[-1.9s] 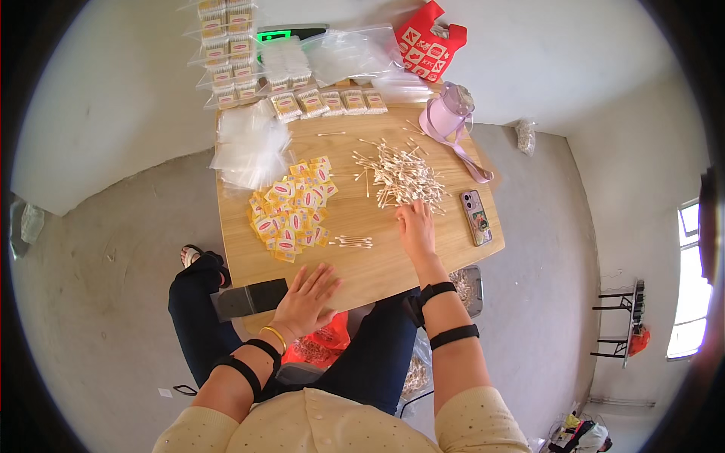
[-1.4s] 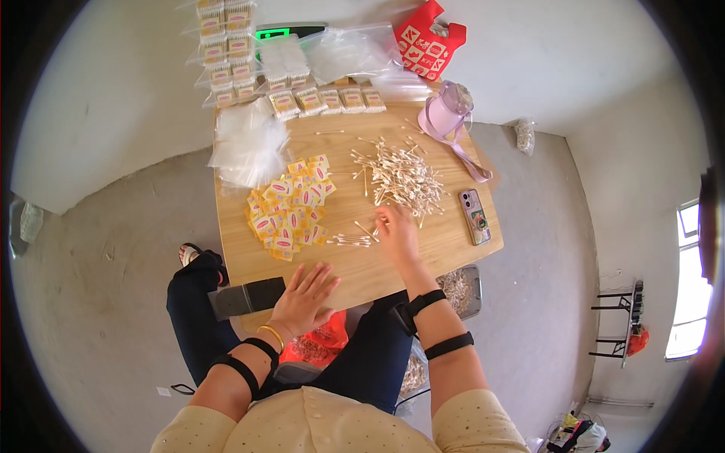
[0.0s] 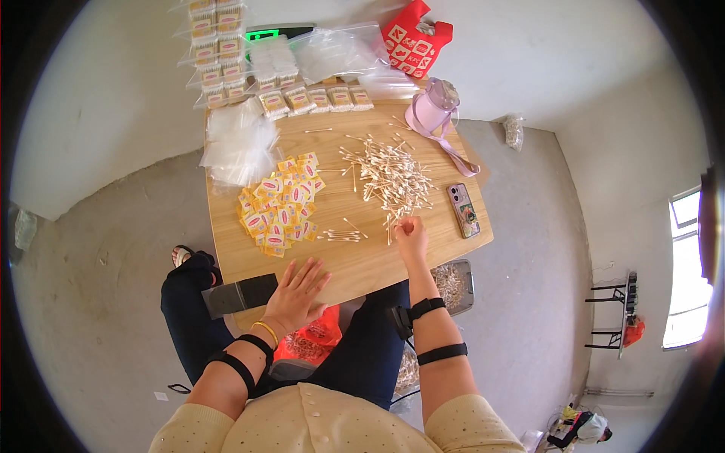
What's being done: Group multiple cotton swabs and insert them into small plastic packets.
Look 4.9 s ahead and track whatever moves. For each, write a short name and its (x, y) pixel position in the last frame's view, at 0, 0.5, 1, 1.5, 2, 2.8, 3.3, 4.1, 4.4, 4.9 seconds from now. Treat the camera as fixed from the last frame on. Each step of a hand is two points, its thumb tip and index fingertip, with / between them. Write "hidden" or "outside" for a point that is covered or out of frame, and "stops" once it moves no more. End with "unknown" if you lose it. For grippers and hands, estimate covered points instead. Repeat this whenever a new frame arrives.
right hand: (395, 225)/(399, 223) (354, 225)/(355, 220) (351, 206)/(351, 193) (347, 200)/(356, 184) (366, 245)/(365, 230) (388, 239)/(394, 240) (375, 224)/(378, 217) (347, 224)/(342, 221) (355, 241)/(354, 233) (370, 234)/(373, 230)

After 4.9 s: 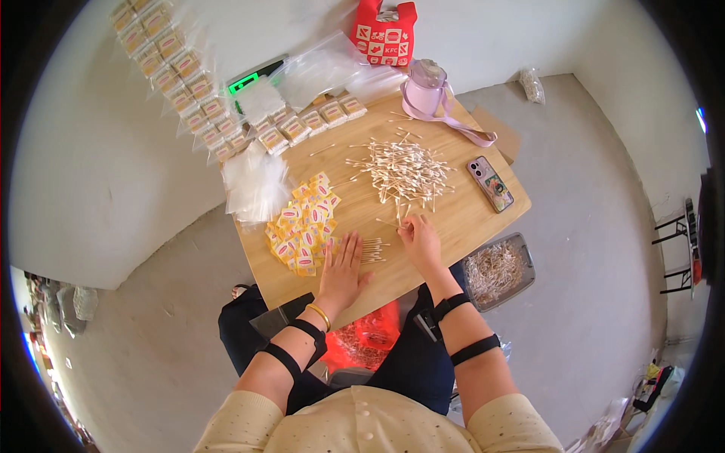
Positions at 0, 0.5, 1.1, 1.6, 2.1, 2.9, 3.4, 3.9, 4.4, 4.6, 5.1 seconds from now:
bunch of cotton swabs: (370, 249) (372, 248) (374, 258) (361, 260) (367, 261) (370, 262) (374, 260) (367, 261) stops
right hand: (400, 233)/(403, 229) (404, 249)/(401, 243) (386, 262)/(384, 242) (365, 270)/(372, 240) (369, 273)/(380, 239) (370, 278)/(390, 239) (382, 288)/(399, 248) (371, 301)/(366, 272) (372, 296)/(368, 268) (371, 292)/(368, 265) (373, 283)/(371, 259)

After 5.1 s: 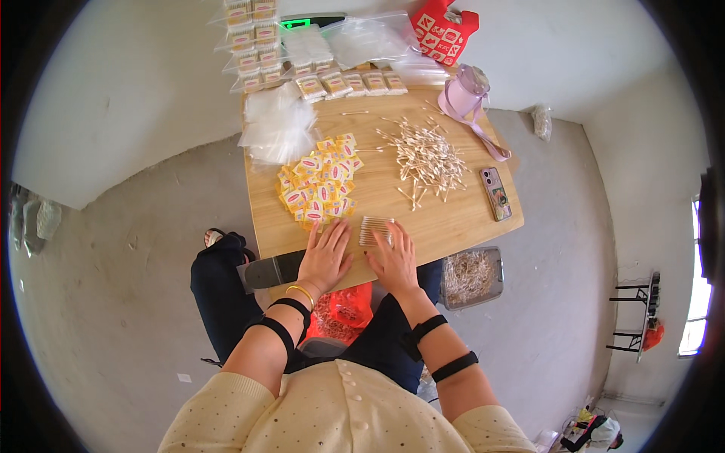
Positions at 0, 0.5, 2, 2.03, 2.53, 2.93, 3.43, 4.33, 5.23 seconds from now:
bunch of cotton swabs: (376, 231) (377, 231) (375, 229) (374, 229) (365, 231) (365, 234) (366, 238) (347, 246) (303, 256)
yellow paper label: hidden hidden hidden hidden hidden (306, 217) (311, 219) (341, 242) (298, 254)
right hand: (370, 254)/(375, 230) (371, 244)/(377, 224) (371, 255)/(390, 219) (369, 254)/(389, 219) (359, 248)/(380, 216) unknown

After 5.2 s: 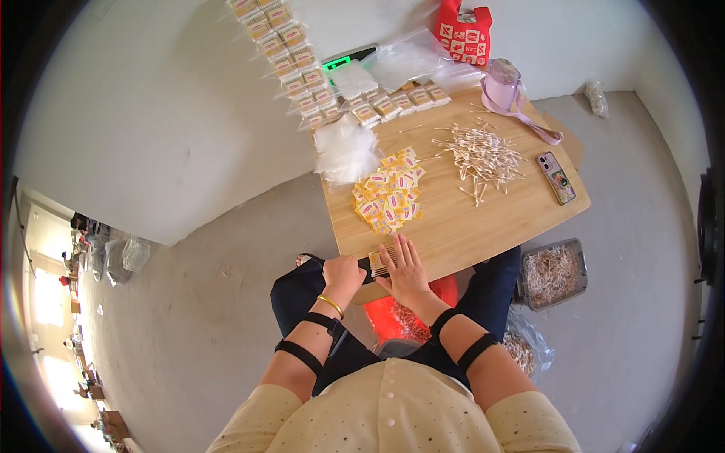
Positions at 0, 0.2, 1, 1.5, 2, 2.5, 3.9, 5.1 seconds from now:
bunch of cotton swabs: (382, 262) (377, 265) (364, 272) (354, 276) (353, 276) (345, 276) stops
yellow paper label: (377, 260) (373, 264) (362, 270) (351, 275) (349, 275) (343, 275) stops
left hand: (358, 269)/(351, 270) (358, 269)/(353, 271) (351, 267)/(339, 264) (355, 273)/(350, 274) (337, 262)/(325, 261) (427, 283)/(426, 253) (445, 269)/(445, 236) (448, 269)/(446, 236)
right hand: (377, 278)/(383, 245) (374, 280)/(377, 248) (366, 284)/(373, 249) (359, 292)/(367, 254) (398, 276)/(401, 247) (471, 220)/(478, 211) (455, 222)/(461, 221) (443, 156)/(442, 153)

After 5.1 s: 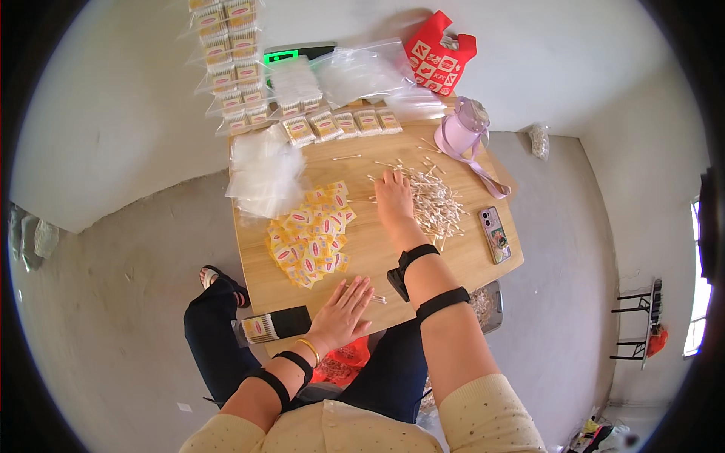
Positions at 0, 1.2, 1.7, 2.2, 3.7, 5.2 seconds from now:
right hand: (379, 192)/(378, 188) (382, 274)/(381, 271) (400, 228)/(406, 228) (401, 247)/(406, 245) (430, 282)/(431, 280) (403, 261)/(417, 252)

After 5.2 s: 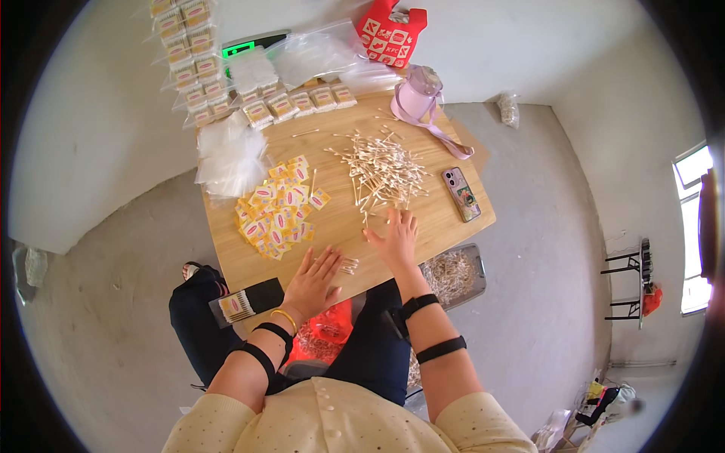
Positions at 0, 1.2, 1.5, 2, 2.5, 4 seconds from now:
bunch of cotton swabs: (347, 265) (347, 265) (347, 265) (347, 265) (347, 265) (332, 257)
right hand: (370, 228)/(383, 217) (373, 218)/(371, 215) (349, 228)/(350, 227) (319, 188)/(327, 190) (359, 247)/(355, 242) (338, 251)/(342, 229)

